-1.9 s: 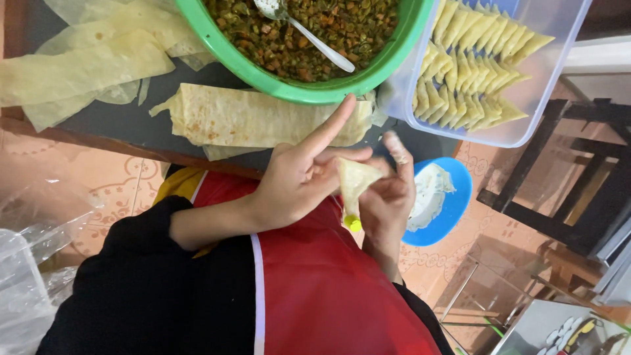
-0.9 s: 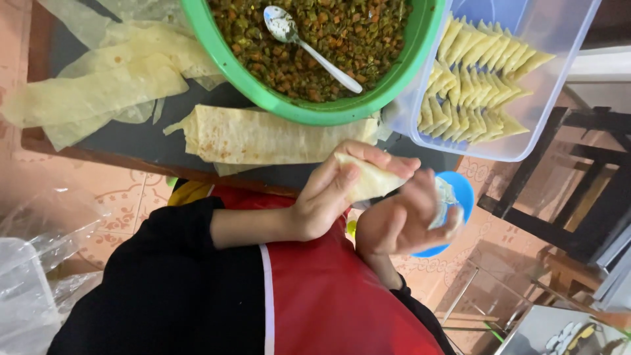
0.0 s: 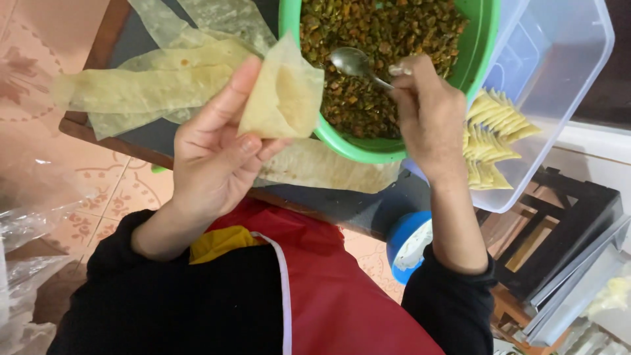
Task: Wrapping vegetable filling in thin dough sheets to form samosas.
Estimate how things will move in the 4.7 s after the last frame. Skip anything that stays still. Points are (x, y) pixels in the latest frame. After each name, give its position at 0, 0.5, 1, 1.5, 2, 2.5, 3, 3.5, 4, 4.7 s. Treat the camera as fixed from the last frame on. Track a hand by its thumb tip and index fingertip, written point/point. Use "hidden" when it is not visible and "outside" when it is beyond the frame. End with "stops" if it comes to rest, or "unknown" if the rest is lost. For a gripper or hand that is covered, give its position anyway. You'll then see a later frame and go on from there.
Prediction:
metal spoon: (378, 81) (370, 119) (403, 129) (445, 150) (390, 121) stops
thin dough samosa wrapper: (283, 96) (295, 96) (318, 110) (367, 130) (377, 162) (388, 192) (375, 216) (392, 222) (379, 216) (401, 250)
left hand: (257, 136)/(251, 64) (271, 124)/(271, 63) (300, 141)/(308, 92) (334, 158)/(340, 119) (350, 191)/(365, 156) (377, 208)/(399, 158) (381, 194)/(397, 168) (382, 219)/(408, 160) (373, 200)/(377, 213) (389, 267)/(408, 257)
right hand: (397, 85)/(399, 76) (388, 124)/(395, 110) (431, 139)/(443, 131) (462, 164)/(484, 166) (425, 220)/(479, 195) (403, 239)/(432, 215) (382, 246)/(473, 258) (379, 230)/(455, 218) (392, 245)/(430, 245) (419, 235)/(417, 199)

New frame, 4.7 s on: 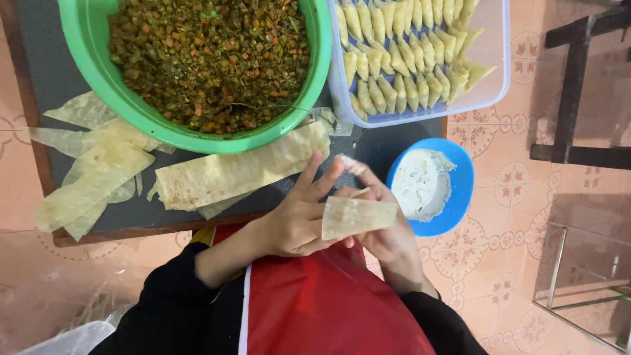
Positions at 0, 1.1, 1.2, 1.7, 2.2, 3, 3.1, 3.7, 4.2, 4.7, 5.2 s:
thin dough samosa wrapper: (355, 215) (340, 189) (347, 184) (323, 164) (329, 183) (321, 177) (321, 177) (389, 64) hidden hidden hidden
thin dough samosa wrapper: (245, 171) (245, 171) (245, 171) (245, 171) (245, 171) (245, 171) (245, 171) (245, 171) (245, 171) (254, 161) (248, 159)
left hand: (349, 238)/(363, 218) (326, 189)/(332, 192) (339, 208)/(332, 157) (318, 174)/(326, 155) (323, 188)/(338, 169) (322, 191)/(315, 131) (326, 187)/(314, 129) (275, 178)/(280, 157) (254, 175)/(260, 164) (190, 173)/(189, 167) (176, 172)/(158, 173)
right hand: (364, 192)/(352, 156) (356, 195)/(389, 160) (361, 193)/(396, 159) (434, 201)/(426, 176) (378, 190)/(355, 182) (330, 196)/(349, 185) (320, 202)/(333, 201) (418, 28)/outside outside (314, 176)/(315, 155) (307, 177)/(311, 156)

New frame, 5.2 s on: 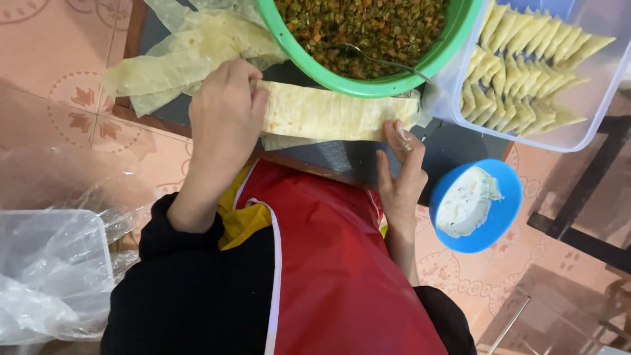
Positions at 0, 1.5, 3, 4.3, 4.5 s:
thin dough samosa wrapper: (325, 113) (429, 162) (380, 219) (399, 190) (396, 207)
left hand: (268, 95)/(255, 87) (316, 138)/(316, 129) (391, 183)/(409, 143) (408, 166)/(435, 140) (389, 209)/(426, 175)
right hand: (381, 152)/(401, 133) (485, 187)/(507, 175) (419, 211)/(484, 179) (431, 179)/(468, 170) (441, 187)/(475, 167)

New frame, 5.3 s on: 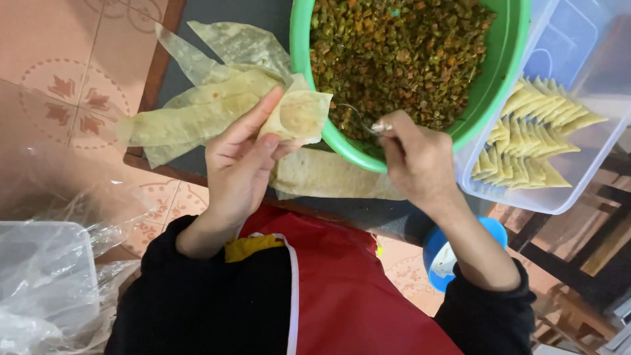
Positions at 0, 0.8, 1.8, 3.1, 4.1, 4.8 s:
metal spoon: (367, 126) (406, 142) (391, 107) stops
thin dough samosa wrapper: (298, 115) (371, 129) (418, 209) (450, 231) (398, 216) (427, 247)
left hand: (272, 137)/(273, 93) (345, 150)/(354, 111) (401, 227)/(415, 199) (423, 229)/(443, 211) (383, 216)/(390, 216) (416, 254)/(442, 255)
right hand: (388, 134)/(387, 125) (437, 158)/(438, 160) (381, 256)/(416, 226) (439, 242)/(497, 237) (456, 230)/(451, 223) (443, 268)/(445, 208)

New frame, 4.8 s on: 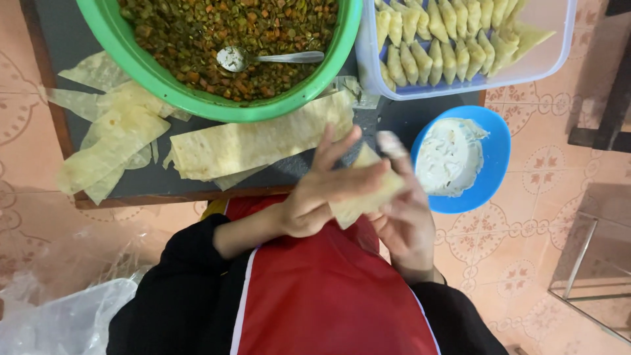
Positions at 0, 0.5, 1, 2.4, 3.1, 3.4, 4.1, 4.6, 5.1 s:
thin dough samosa wrapper: (365, 189) (348, 177) (352, 165) hidden hidden hidden hidden hidden hidden
thin dough samosa wrapper: (261, 139) (261, 139) (261, 139) (255, 144) (294, 150) (299, 158) (299, 151) (266, 148) (450, 159)
left hand: (350, 201)/(379, 192) (339, 166)/(349, 171) (351, 186)/(357, 140) (189, 154)/(170, 133) (284, 168)/(288, 150) (306, 187)/(286, 137) (293, 162)/(287, 142) (211, 147)/(203, 147) (252, 156)/(244, 150)
right hand: (385, 205)/(386, 138) (368, 179)/(408, 145) (383, 156)/(363, 157) outside (310, 173)/(334, 134) (312, 166)/(329, 133) (309, 168)/(325, 135) (325, 150)/(344, 124) (509, 175)/(593, 165)

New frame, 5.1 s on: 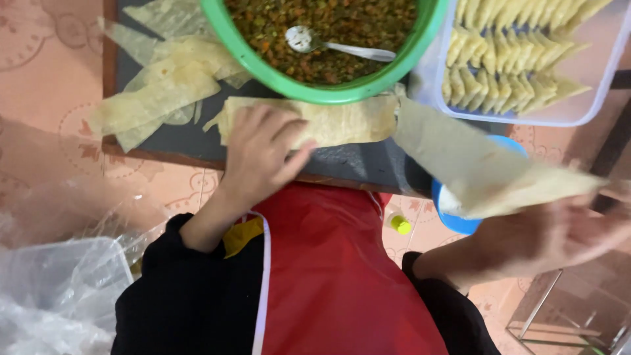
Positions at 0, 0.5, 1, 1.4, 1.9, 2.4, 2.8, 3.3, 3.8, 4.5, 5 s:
metal spoon: (338, 46) (338, 46) (338, 46) (338, 46) (338, 46) (338, 46) (338, 46) (338, 46) (332, 30) (308, 67) (327, 72)
thin dough samosa wrapper: (488, 173) (387, 192) (391, 180) (377, 180) (372, 180) (376, 170) (364, 158) (355, 181) (204, 90) (223, 66) (292, 72)
left hand: (303, 136)/(298, 128) (369, 189)/(389, 184) (366, 177)/(381, 145) (364, 172)/(373, 120) (346, 165)/(354, 120) (354, 164)/(388, 155) (345, 139)/(368, 130) (336, 189)/(363, 161) (195, 125)/(183, 74) (210, 93)/(199, 44) (278, 101)/(267, 51)
right hand: (551, 193)/(624, 195) (418, 174)/(448, 147) (386, 175)/(393, 148) (370, 196)/(398, 143) (381, 184)/(406, 132) (391, 166)/(447, 141) (382, 196)/(412, 151) (377, 170)/(408, 115) (348, 25)/(338, 0) (320, 62)/(329, 48) (354, 87)/(352, 94)

